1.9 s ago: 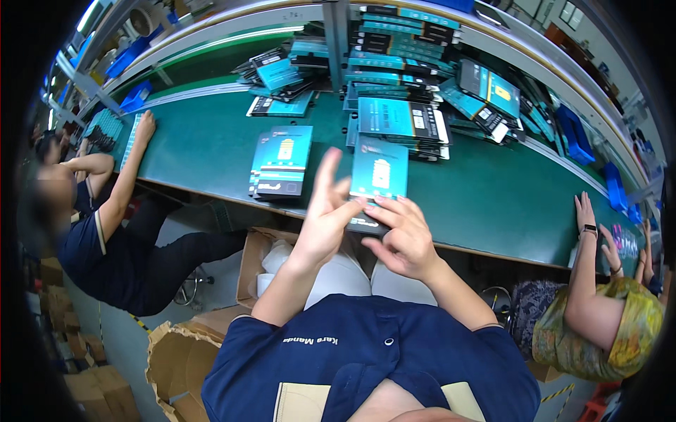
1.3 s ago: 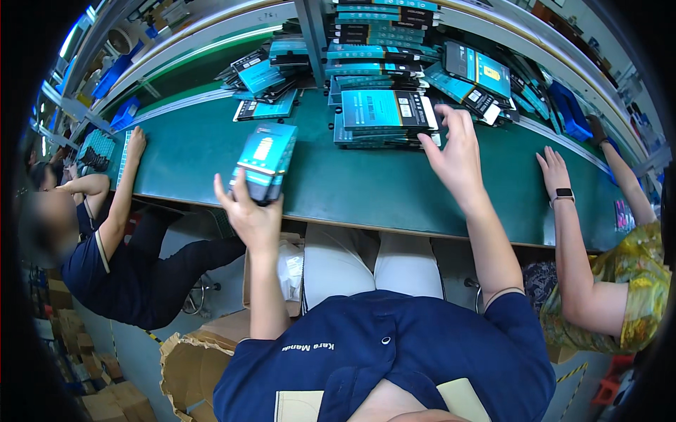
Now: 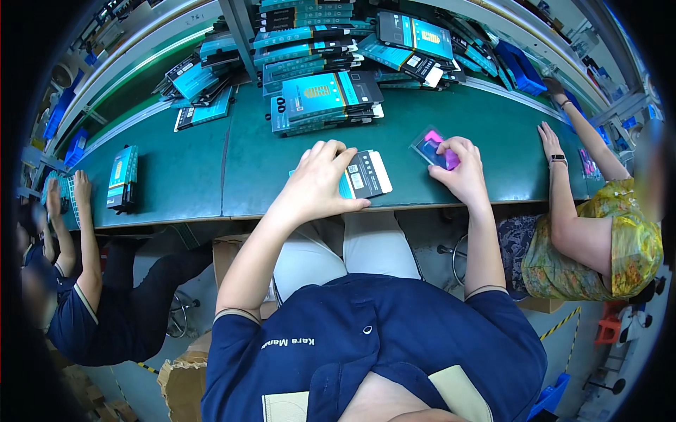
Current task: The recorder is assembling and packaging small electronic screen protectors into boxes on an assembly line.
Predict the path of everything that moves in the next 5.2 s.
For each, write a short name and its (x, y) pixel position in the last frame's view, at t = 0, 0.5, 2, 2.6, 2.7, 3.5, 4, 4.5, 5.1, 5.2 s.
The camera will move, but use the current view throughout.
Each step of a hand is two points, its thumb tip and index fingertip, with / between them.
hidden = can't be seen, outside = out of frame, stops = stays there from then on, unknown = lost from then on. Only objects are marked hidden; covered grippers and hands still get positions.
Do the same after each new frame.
teal and black retail box: (352, 177) (360, 145) (190, 169) stops
teal and black retail box: (326, 94) (326, 94) (326, 94) (326, 94) (326, 94) (330, 96) (346, 176) (357, 178) (357, 181) (354, 176)
clear blister pack with pink insert: hidden hidden hidden hidden hidden hidden (525, 139) (440, 161) (398, 177) hidden
left hand: (361, 201)/(352, 150) (383, 174)/(342, 123) (238, 153)/(225, 137) (270, 155)/(268, 143) (264, 151)/(259, 151) (323, 119)/(330, 96) (347, 196)/(346, 156) (364, 202)/(358, 152) (361, 202)/(353, 152) (366, 201)/(360, 145)
right hand: (430, 173)/(434, 156) (391, 146)/(372, 125) (372, 167)/(373, 159) (373, 166)/(376, 163) (372, 167)/(376, 165) (386, 178)/(391, 177) (497, 137)/(497, 132) (438, 177)/(446, 162) (402, 200)/(393, 182) (392, 193)/(375, 181)

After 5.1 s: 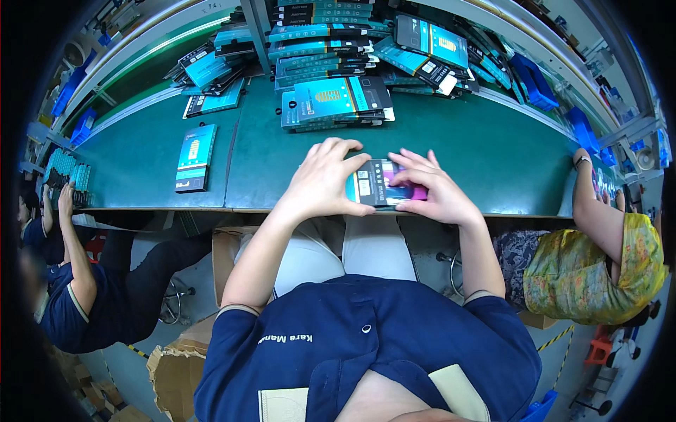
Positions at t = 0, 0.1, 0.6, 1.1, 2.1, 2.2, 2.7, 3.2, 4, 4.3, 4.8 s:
teal and black retail box: (362, 184) (360, 178) (356, 154) (336, 164) (193, 157) stops
teal and black retail box: (340, 97) (340, 97) (340, 97) (340, 97) (341, 148) (346, 159) (366, 174) (367, 180) (385, 151) (358, 160) (354, 170)
left hand: (365, 205)/(361, 154) (370, 204)/(369, 148) (345, 136)/(327, 125) (299, 155)/(291, 132) (329, 182)/(331, 139) (326, 183)/(335, 153) (362, 183)/(362, 154) (367, 201)/(365, 166) (391, 198)/(376, 136) (352, 142)/(330, 127) (312, 152)/(300, 130)
right hand: (406, 206)/(399, 187) (396, 199)/(381, 186) (378, 147)/(376, 135) (342, 201)/(363, 202) (410, 150)/(405, 146) (421, 149)/(419, 144) (466, 138)/(443, 132) (486, 130)/(494, 127) (425, 163)/(411, 132) (373, 155)/(367, 143) (347, 185)/(374, 173)

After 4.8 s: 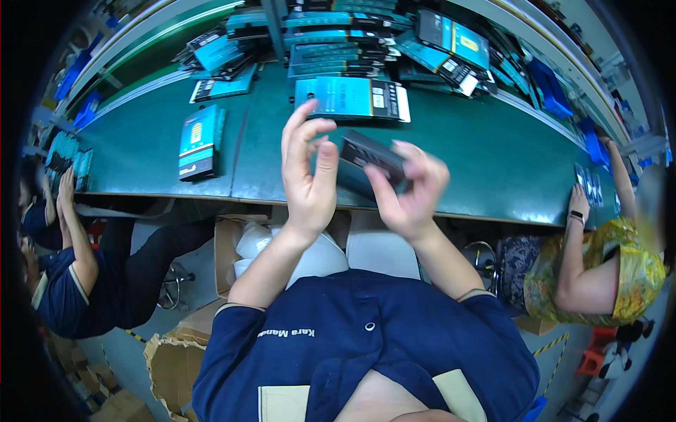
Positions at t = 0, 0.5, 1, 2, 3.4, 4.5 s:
teal and black retail box: (372, 164) (196, 138) stops
left hand: (332, 142)/(319, 118) (181, 145)/(173, 132) (215, 151)/(194, 141) (215, 151)/(190, 142) (217, 158)/(188, 142) (221, 167)/(183, 158)
right hand: (365, 179)/(395, 169) (360, 185)/(366, 179) (354, 191)/(362, 188) stops

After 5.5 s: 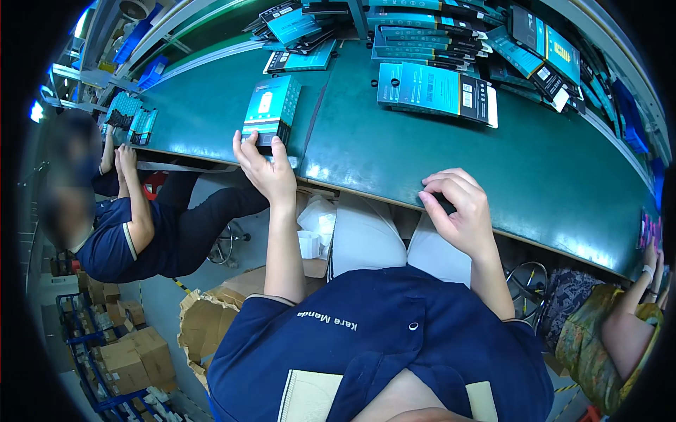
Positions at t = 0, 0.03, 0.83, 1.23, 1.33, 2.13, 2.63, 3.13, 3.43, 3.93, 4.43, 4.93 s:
teal and black retail box: (269, 110) (271, 110) (284, 109) (297, 104) (299, 103) (302, 99) (299, 102) (270, 104) (221, 98) (190, 100) stops
teal and black retail box: (435, 92) (435, 92) (435, 92) (435, 92) (435, 92) (435, 92) (435, 92) (435, 92) (435, 92) (435, 92) (448, 93) (459, 172)
clear blister pack with pink insert: hidden hidden hidden hidden hidden hidden hidden hidden hidden (611, 182) (606, 186) (521, 195)
left hand: (275, 140)/(257, 133) (274, 140)/(257, 133) (270, 138)/(239, 124) (270, 140)/(253, 120) (268, 139)/(251, 119) (268, 140)/(244, 118) (273, 142)/(235, 125) (284, 142)/(222, 130) (245, 127)/(194, 122) (239, 119)/(198, 110) (431, 114)/(451, 94) (454, 201)/(463, 154)
right hand: (427, 196)/(432, 193) (427, 196)/(432, 193) (422, 194)/(430, 193) (422, 195)/(429, 195) (423, 194)/(430, 195) (421, 194)/(430, 195) (421, 195)/(427, 194) (424, 192)/(430, 190) (428, 190)/(434, 189) (435, 179)/(441, 167) (598, 175)/(602, 173) (517, 211)/(528, 198)

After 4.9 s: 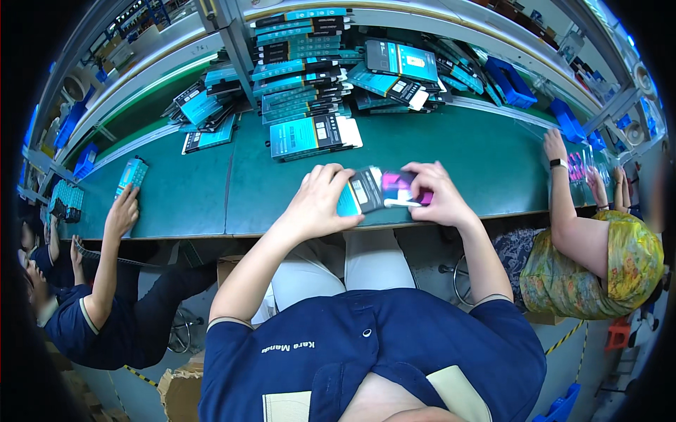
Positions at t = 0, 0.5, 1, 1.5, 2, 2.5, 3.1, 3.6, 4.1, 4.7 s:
teal and black retail box: (352, 194) (327, 169) (332, 157) (212, 192) (212, 197) (212, 197) (212, 197) (212, 197) (212, 197) hidden
teal and black retail box: (314, 134) (314, 134) (314, 134) (314, 134) (325, 168) (338, 209) (343, 206) (323, 172) (328, 176) (218, 190)
clear blister pack with pink insert: hidden hidden hidden hidden hidden (509, 153) (378, 200) hidden hidden hidden
left hand: (356, 219)/(351, 179) (345, 171)/(306, 154) (311, 155)/(303, 148) (212, 202)/(197, 188) (325, 197)/(315, 161) (341, 239)/(340, 191) (352, 226)/(346, 177) (315, 165)/(301, 157) (298, 172)/(294, 161) (234, 195)/(218, 180)
right hand: (416, 206)/(421, 192) (348, 156)/(336, 147) (335, 164)/(353, 149) (334, 184)/(334, 156) (382, 205)/(381, 199) (502, 159)/(510, 152) (384, 221)/(381, 206) (342, 171)/(336, 161) (332, 190)/(353, 176) (336, 215)/(338, 179)

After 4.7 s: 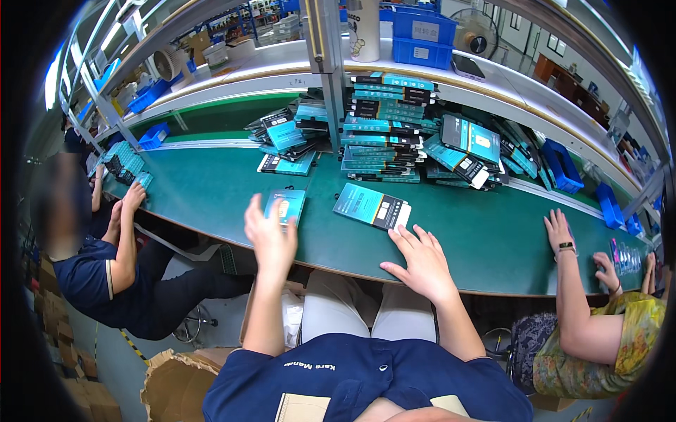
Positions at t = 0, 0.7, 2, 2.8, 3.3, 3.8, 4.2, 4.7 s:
teal and black retail box: (372, 208) (412, 244) (416, 235) (450, 253) (460, 223) (463, 222) (379, 224) (275, 216)
clear blister pack with pink insert: hidden (561, 233) (561, 233) (485, 235) hidden hidden hidden hidden
left hand: (298, 220)/(286, 203) (389, 267)/(385, 229) (389, 267)/(384, 226) (389, 277)/(395, 235) (406, 254)/(386, 201) (365, 211)/(357, 205) (338, 214)/(340, 202) (270, 213)/(262, 199)
right hand: (386, 263)/(395, 231) (486, 244)/(487, 238) (471, 244)/(475, 235) (455, 254)/(464, 243) (424, 237)/(417, 220) (393, 215)/(400, 210) (380, 249)/(393, 249) (343, 281)/(342, 271)

